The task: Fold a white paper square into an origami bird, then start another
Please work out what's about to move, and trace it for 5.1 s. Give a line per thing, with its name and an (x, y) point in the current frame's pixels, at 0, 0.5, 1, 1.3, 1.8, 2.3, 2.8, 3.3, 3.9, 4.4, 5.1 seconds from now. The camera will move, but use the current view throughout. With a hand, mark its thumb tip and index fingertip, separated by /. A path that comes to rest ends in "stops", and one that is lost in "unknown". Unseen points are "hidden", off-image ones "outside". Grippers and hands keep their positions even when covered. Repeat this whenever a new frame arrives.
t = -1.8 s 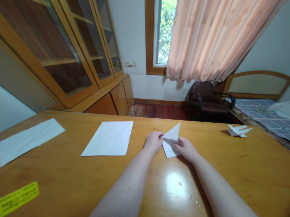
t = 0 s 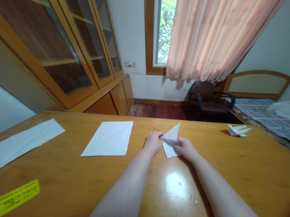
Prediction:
right hand: (175, 146)/(171, 144) (172, 147)/(171, 147) (177, 143)/(172, 144) (170, 147)/(169, 148) (169, 150)/(165, 144) (171, 144)/(169, 147) (175, 138)/(177, 146) (176, 137)/(179, 146) (175, 139)/(177, 146) (174, 141)/(175, 143) (176, 141)/(177, 132)

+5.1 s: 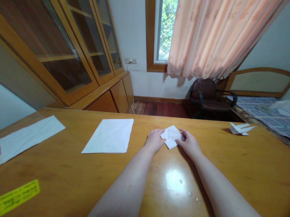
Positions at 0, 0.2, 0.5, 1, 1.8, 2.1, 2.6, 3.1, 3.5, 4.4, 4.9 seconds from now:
partly folded white origami paper: (171, 136) (170, 137) (168, 137) (168, 138) (168, 139) stops
left hand: (165, 140)/(165, 131) (165, 139)/(165, 131) (163, 137)/(162, 129) (163, 137)/(163, 133) (163, 137)/(164, 132) (164, 137)/(163, 130) (165, 136)/(166, 130) (163, 134)/(165, 131) (165, 134)/(165, 130) (170, 145)/(170, 132) (169, 144)/(169, 134)
right hand: (177, 139)/(178, 130) (177, 140)/(175, 133) (174, 142)/(171, 139) (173, 144)/(170, 139) (174, 142)/(171, 134) (173, 143)/(172, 135) (171, 145)/(171, 137) (172, 145)/(171, 137) (172, 144)/(171, 137) (172, 142)/(172, 141) (175, 141)/(173, 133)

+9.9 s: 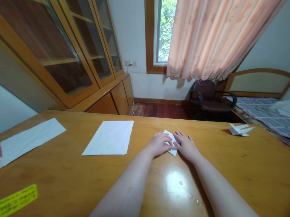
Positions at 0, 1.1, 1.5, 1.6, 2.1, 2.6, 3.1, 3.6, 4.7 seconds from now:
left hand: (174, 148)/(173, 147) (165, 139)/(169, 137) (162, 136)/(167, 135) (162, 136)/(166, 136) (165, 137)/(166, 137) (165, 137)/(163, 138) (164, 139)/(162, 138) (165, 139)/(163, 139) (168, 144)/(168, 137)

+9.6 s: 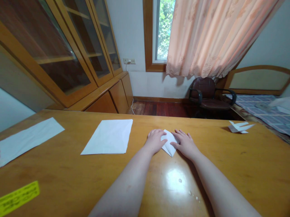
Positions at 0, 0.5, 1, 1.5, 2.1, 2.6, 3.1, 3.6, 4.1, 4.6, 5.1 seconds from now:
partly folded white origami paper: (169, 142) (169, 142) (168, 142) (169, 142) (170, 142) (169, 137) stops
left hand: (166, 140)/(166, 135) (168, 144)/(167, 135) (166, 142)/(164, 134) (167, 142)/(167, 139) (172, 152)/(170, 136) (168, 143)/(169, 131) (167, 142)/(168, 134) unknown
right hand: (172, 142)/(172, 133) (172, 142)/(172, 133) (173, 142)/(173, 135) (174, 140)/(173, 134) (176, 139)/(174, 138) (176, 139)/(174, 137) (172, 143)/(172, 132) (171, 145)/(171, 133) (171, 144)/(171, 133) (171, 144)/(171, 134) (175, 144)/(172, 134)

